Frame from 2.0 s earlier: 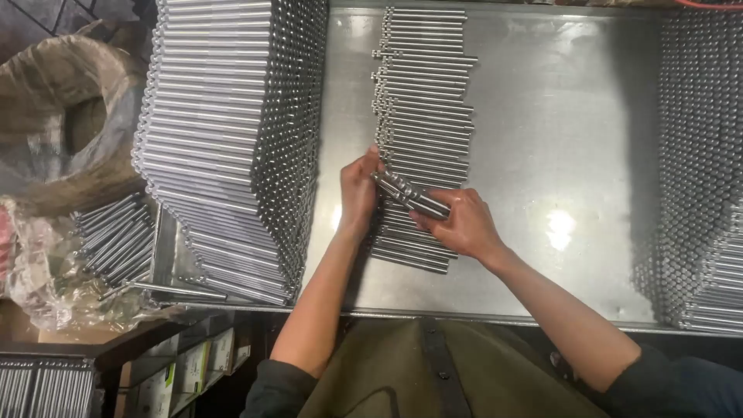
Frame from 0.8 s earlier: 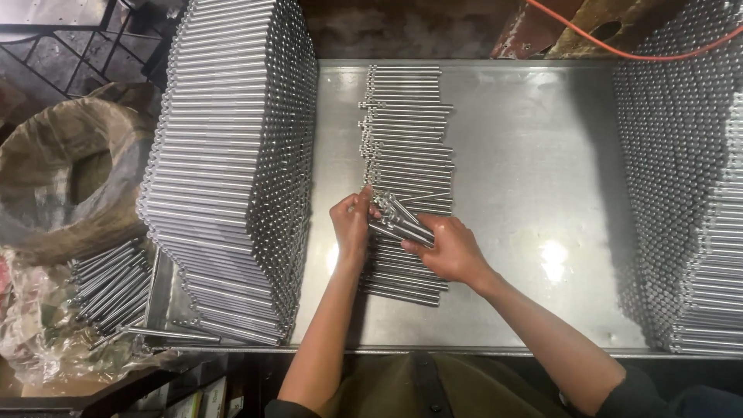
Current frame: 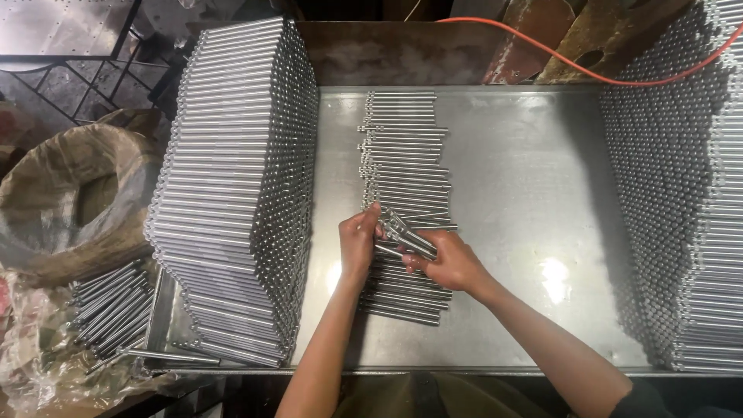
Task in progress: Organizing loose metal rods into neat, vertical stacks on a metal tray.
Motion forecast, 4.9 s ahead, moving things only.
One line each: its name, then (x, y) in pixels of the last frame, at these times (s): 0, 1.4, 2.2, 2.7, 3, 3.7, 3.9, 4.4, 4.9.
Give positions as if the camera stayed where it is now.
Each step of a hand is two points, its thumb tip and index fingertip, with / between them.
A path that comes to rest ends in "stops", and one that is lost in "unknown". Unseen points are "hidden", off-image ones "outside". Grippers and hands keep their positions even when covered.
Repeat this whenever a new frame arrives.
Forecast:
small cylindrical metal gauge: (362, 238) (362, 232) (360, 232) (359, 235) (363, 246) (350, 243) (342, 240) (363, 251) (360, 253)
bunch of shiny metal rods: (409, 237) (409, 238) (408, 233) (409, 239) (406, 241) (389, 260) (391, 264) stops
left hand: (378, 202)/(382, 231) (361, 203)/(379, 226) (338, 198)/(356, 219) (360, 221)/(361, 229) (348, 218)/(367, 242) (337, 215)/(359, 237) (324, 208)/(351, 234) (357, 221)/(371, 243) (347, 232)/(368, 257)
right hand: (403, 263)/(401, 255) (428, 252)/(407, 239) (430, 239)/(414, 231) (434, 242)/(418, 236) (426, 261)/(413, 246) (399, 279)/(395, 279) (419, 269)/(396, 257) (390, 273)/(396, 279) (386, 273)/(391, 287)

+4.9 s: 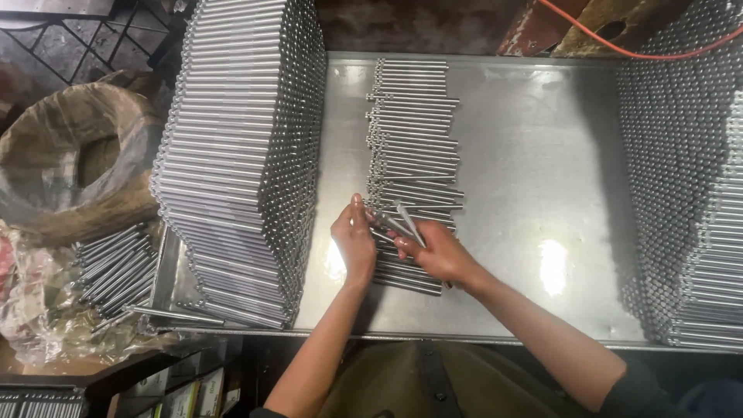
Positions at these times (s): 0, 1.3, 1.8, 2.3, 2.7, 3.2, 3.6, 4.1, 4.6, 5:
small cylindrical metal gauge: (368, 217) (366, 212) (383, 224) (384, 226) (362, 227) (351, 228) (364, 216) (387, 220) (393, 251) (415, 239)
bunch of shiny metal rods: (404, 228) (410, 218) (404, 236) (398, 244) (394, 234) hidden hidden hidden hidden hidden
left hand: (356, 195)/(376, 222) (357, 188)/(373, 205) (378, 196)/(393, 219) (379, 197)/(393, 219) (347, 205)/(367, 221) (363, 205)/(373, 227) (379, 197)/(384, 217) (405, 200)/(408, 223) (390, 226)/(399, 241) (414, 214)/(421, 226)
right hand: (395, 237)/(399, 251) (434, 226)/(416, 211) (415, 247)/(397, 229) (401, 249)/(390, 238) (408, 242)/(389, 233) (415, 204)/(402, 183) (416, 166)/(403, 143) (418, 134)/(406, 110) (732, 136)/outside outside

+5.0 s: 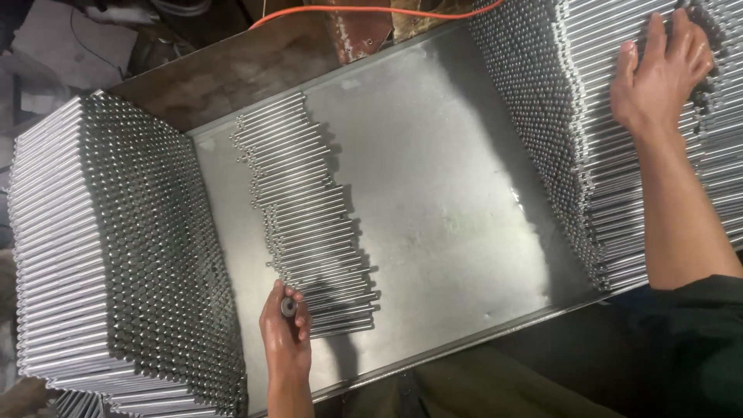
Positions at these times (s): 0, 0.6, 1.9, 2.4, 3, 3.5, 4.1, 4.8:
small cylindrical metal gauge: (288, 308) (257, 321) (253, 333) (270, 312) (274, 310) (289, 289) (265, 290) (256, 279)
bunch of shiny metal rods: (656, 46) (555, 87) (570, 92) (407, 226) (405, 245) (312, 308) (289, 290) (300, 278)
left hand: (280, 283)/(289, 293) (248, 298)/(256, 307) (245, 311)/(256, 322) (260, 289)/(272, 300) (261, 286)/(280, 296) (280, 259)/(295, 279) (252, 264)/(273, 285) (239, 254)/(262, 271)
right hand: (631, 43)/(657, 15) (522, 125)/(553, 52) (555, 95)/(564, 76) (371, 225)/(407, 176) (381, 257)/(385, 255) (301, 332)/(323, 333) (284, 319)/(294, 317) (331, 293)/(305, 270)

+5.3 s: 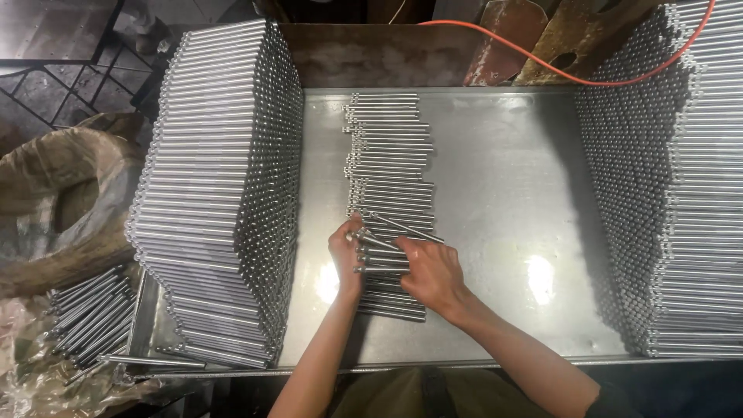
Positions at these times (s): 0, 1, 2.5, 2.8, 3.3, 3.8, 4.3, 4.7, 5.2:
small cylindrical metal gauge: (355, 237) (350, 228) (344, 243) (359, 246) (356, 244) (351, 230) (361, 239) (337, 231) (338, 228)
bunch of shiny metal rods: (388, 251) (392, 246) (384, 244) (386, 257) (382, 254) (384, 227) (383, 247) hidden hidden
left hand: (355, 215)/(367, 236) (344, 204)/(359, 221) (330, 217)/(347, 235) (356, 222)/(368, 244) (352, 211)/(363, 235) (342, 206)/(357, 224) (355, 211)/(366, 234) (329, 203)/(342, 225) (331, 204)/(340, 219)
right hand: (418, 275)/(400, 249) (421, 261)/(399, 237) (412, 246)/(394, 238) (393, 267)/(387, 262) (393, 265)/(377, 255) (397, 235)/(390, 228) (390, 249)/(381, 244) (398, 246)/(396, 219) (388, 200)/(379, 177)

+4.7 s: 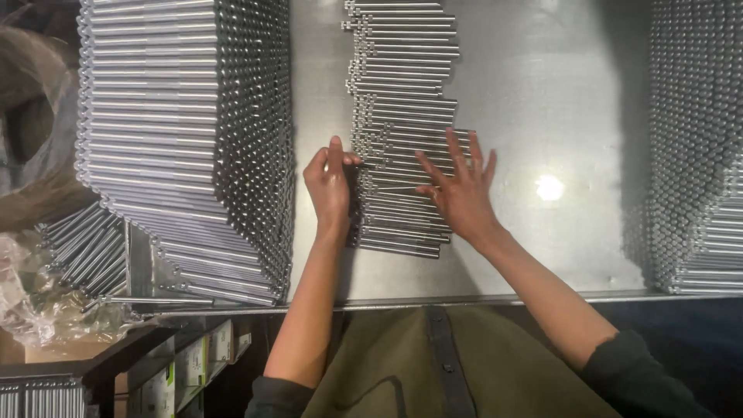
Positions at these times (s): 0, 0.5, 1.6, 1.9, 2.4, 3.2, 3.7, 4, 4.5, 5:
small cylindrical metal gauge: (347, 171) (347, 165) (351, 196) (330, 204) (347, 202) (362, 205) (392, 177) (365, 166) (362, 142) (345, 144)
bunch of shiny metal rods: hidden hidden hidden hidden outside (568, 132) (445, 192) (413, 182) (406, 153) (398, 159)
left hand: (336, 135)/(353, 163) (338, 135)/(349, 154) (346, 168)/(353, 185) (331, 176)/(340, 189) (338, 176)/(343, 188) (354, 179)/(364, 194) (389, 135)/(402, 155) (368, 130)/(381, 160) (358, 98)/(367, 130) (328, 110)/(355, 142)
right hand: (418, 185)/(416, 153) (406, 127)/(395, 96) outside outside outside (554, 118)/(578, 100) (439, 217)/(452, 224) (419, 207)/(418, 194) (401, 177)/(408, 180) (388, 176)/(393, 184)

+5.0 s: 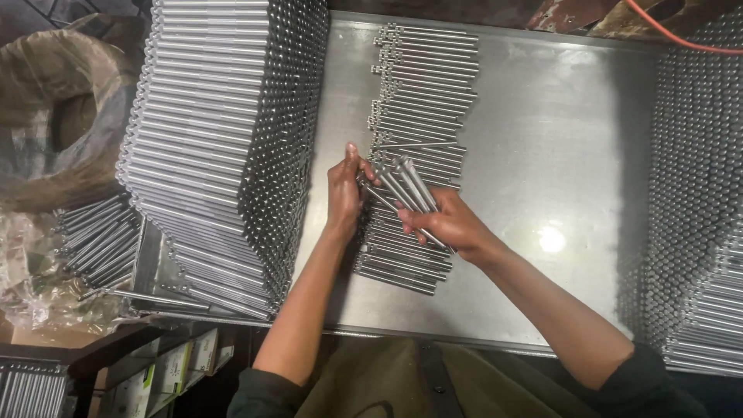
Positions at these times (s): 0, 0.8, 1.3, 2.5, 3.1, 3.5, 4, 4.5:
small cylindrical metal gauge: (361, 176) (374, 190) (355, 192) (358, 192) (352, 195) (367, 214) (367, 206) (373, 225)
bunch of shiny metal rods: (409, 199) (412, 205) (428, 167) (414, 207) (414, 201) (399, 233) (409, 225) (399, 238)
left hand: (349, 144)/(371, 176) (367, 153)/(386, 182) (348, 158)/(362, 183) (350, 167)/(365, 183) (339, 165)/(358, 188) (369, 184)/(378, 212) (363, 181)/(378, 200) (373, 194)/(388, 223)
right hand: (397, 212)/(401, 220) (426, 221)/(424, 209) (420, 178)/(423, 170) (439, 208)/(423, 199) (431, 225)/(421, 206) (408, 248)/(402, 242) (428, 233)/(416, 225) (407, 248)/(401, 256)

